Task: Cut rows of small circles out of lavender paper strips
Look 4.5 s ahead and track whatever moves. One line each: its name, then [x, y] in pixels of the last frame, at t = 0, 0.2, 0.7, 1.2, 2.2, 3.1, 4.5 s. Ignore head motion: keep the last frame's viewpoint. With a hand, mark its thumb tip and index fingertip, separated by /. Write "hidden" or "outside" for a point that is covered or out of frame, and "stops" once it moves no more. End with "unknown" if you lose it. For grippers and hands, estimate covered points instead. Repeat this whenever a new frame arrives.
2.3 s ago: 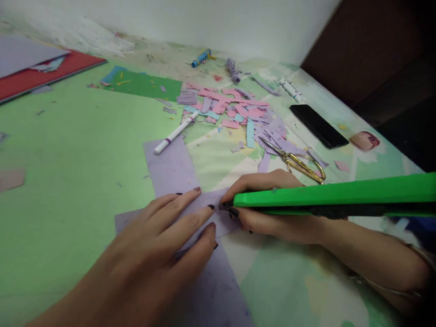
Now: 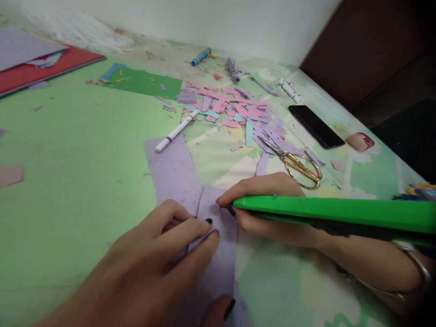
green utility knife: [334, 215] [333, 207] [329, 203] [332, 207] [335, 190] [330, 194] [330, 209]
lavender paper strip with drawn circles: [217, 259] [220, 254] [223, 254] [232, 256] [241, 258] [245, 251] [253, 241]
left hand: [216, 273]/[229, 243] [211, 254]/[230, 221] [210, 259]/[226, 227] [218, 260]/[227, 239] [226, 282]/[226, 230] [219, 254]/[224, 225] [219, 242]/[226, 218]
right hand: [237, 212]/[219, 210] [238, 211]/[220, 211] [238, 211]/[220, 210] [239, 211]/[220, 208] [240, 205]/[220, 204] [242, 205]/[228, 203] [239, 206]/[228, 204]

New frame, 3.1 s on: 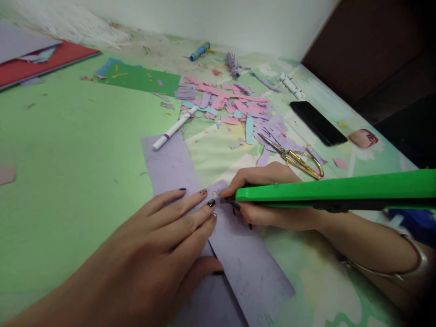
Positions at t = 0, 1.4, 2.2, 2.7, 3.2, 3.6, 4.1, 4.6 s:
green utility knife: [334, 193] [334, 208] [343, 184] [338, 183] [342, 178] [337, 184] [346, 184] [336, 185]
lavender paper strip with drawn circles: [245, 251] [253, 241] [243, 216] [241, 214] [238, 198] [236, 193] [234, 186] [231, 185]
left hand: [218, 254]/[224, 224] [218, 242]/[226, 217] [218, 241]/[225, 224] [204, 246]/[225, 226] [216, 258]/[227, 225] [218, 246]/[229, 220] [222, 256]/[229, 238] [220, 252]/[228, 235]

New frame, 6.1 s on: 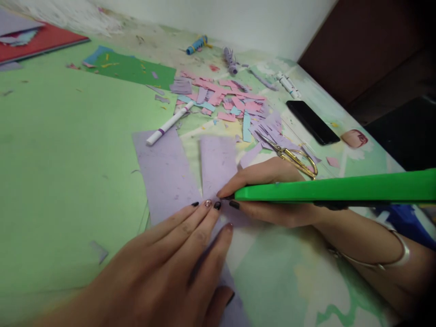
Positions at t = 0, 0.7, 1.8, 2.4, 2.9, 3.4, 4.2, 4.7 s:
green utility knife: [334, 192] [334, 182] [332, 207] [346, 200] [313, 214] [330, 265] [348, 291] [349, 324]
lavender paper strip with drawn circles: [219, 177] [214, 177] [210, 178] [216, 179] [209, 174] [199, 149] [196, 168] [194, 151]
left hand: [222, 283]/[232, 235] [217, 267]/[227, 224] [217, 271]/[225, 223] [216, 250]/[229, 224] [192, 184]/[188, 187] [213, 213]/[228, 194] [219, 246]/[224, 216] [215, 219]/[216, 216]
right hand: [239, 203]/[224, 203] [243, 200]/[226, 198] [241, 200]/[231, 201] [252, 152]/[248, 146] [227, 189]/[241, 163] [226, 191]/[260, 163] [231, 202]/[261, 175] [237, 211]/[262, 205]

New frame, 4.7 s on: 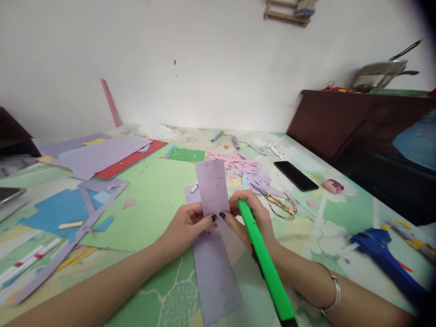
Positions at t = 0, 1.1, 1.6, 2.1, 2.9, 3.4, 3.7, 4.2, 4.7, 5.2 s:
green utility knife: [264, 254] [264, 254] [263, 257] [261, 254] [256, 260] [256, 252] [255, 250] [258, 245] [243, 257] [265, 248]
lavender paper strip with drawn circles: [213, 193] [217, 194] [215, 195] [217, 193] [215, 194] [215, 194] [215, 195] [221, 189] [215, 252] [215, 230]
left hand: [219, 218]/[220, 220] [219, 217]/[224, 208] [222, 223]/[226, 209] [212, 217]/[220, 216] [209, 214]/[213, 217] [210, 214]/[214, 218] [210, 213]/[213, 216] [197, 199]/[193, 207] [220, 219]/[218, 210] [214, 211]/[211, 206]
right hand: [227, 214]/[232, 209] [227, 212]/[235, 207] [226, 213]/[233, 208] [227, 212]/[232, 204] [224, 223]/[223, 212] [224, 222]/[225, 210] [223, 224]/[224, 212] [227, 215]/[231, 203] [234, 221]/[232, 223] [235, 206]/[246, 202]

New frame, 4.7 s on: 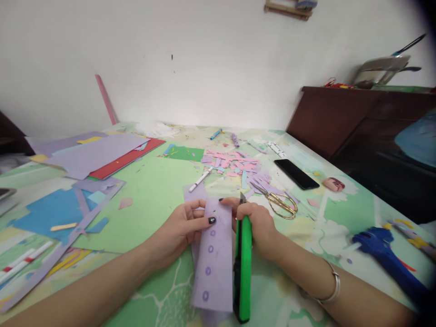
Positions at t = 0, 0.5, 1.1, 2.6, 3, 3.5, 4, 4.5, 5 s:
green utility knife: [243, 259] [266, 249] [228, 233] stops
lavender paper strip with drawn circles: [214, 254] [214, 231] [195, 226] [198, 228] [197, 229] [197, 230] [197, 229] [195, 228] [199, 216]
gold-handled scissors: [277, 200] [277, 200] [277, 200] [245, 210] [242, 211] [241, 212] [244, 204] [254, 192] [256, 197]
left hand: [220, 220]/[217, 210] [214, 212]/[210, 206] [203, 205]/[203, 201] [207, 214]/[205, 198] [209, 218]/[208, 201] [208, 219]/[208, 201] [209, 218]/[208, 200] [206, 214]/[205, 194] [201, 205]/[199, 181]
right hand: [234, 221]/[232, 224] [235, 206]/[246, 202] [259, 202]/[243, 181] [244, 224]/[244, 204] [246, 224]/[243, 204] [246, 221]/[242, 202] [248, 213]/[246, 196] [249, 199]/[255, 190] [262, 199]/[244, 188]

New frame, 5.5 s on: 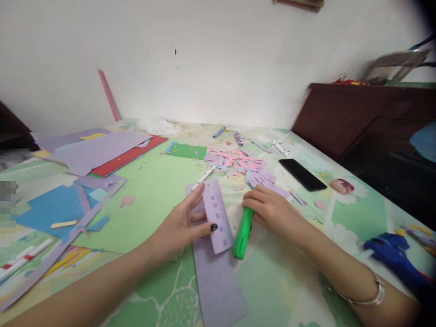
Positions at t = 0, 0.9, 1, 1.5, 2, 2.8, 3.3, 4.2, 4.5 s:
green utility knife: [244, 229] [267, 185] [267, 187] [269, 188] [280, 186] [273, 196] [299, 198] [272, 188] [272, 201]
lavender paper strip with drawn circles: [217, 216] [235, 238] [233, 237] [236, 243] [237, 255] [234, 260] [250, 257] stops
left hand: [217, 221]/[205, 181] [242, 317]/[267, 285] [239, 309]/[264, 281] [248, 319]/[235, 285] [226, 276]/[239, 256] [211, 257]/[233, 253] [230, 250]/[244, 243] [221, 261]/[233, 257] [230, 269]/[231, 251]
right hand: [252, 206]/[244, 210] [257, 190]/[250, 185] [253, 193]/[251, 185] [252, 202]/[244, 198] [255, 197]/[253, 190] [252, 204]/[245, 202] [255, 197]/[254, 186] [266, 185]/[245, 183] [238, 218]/[239, 212]

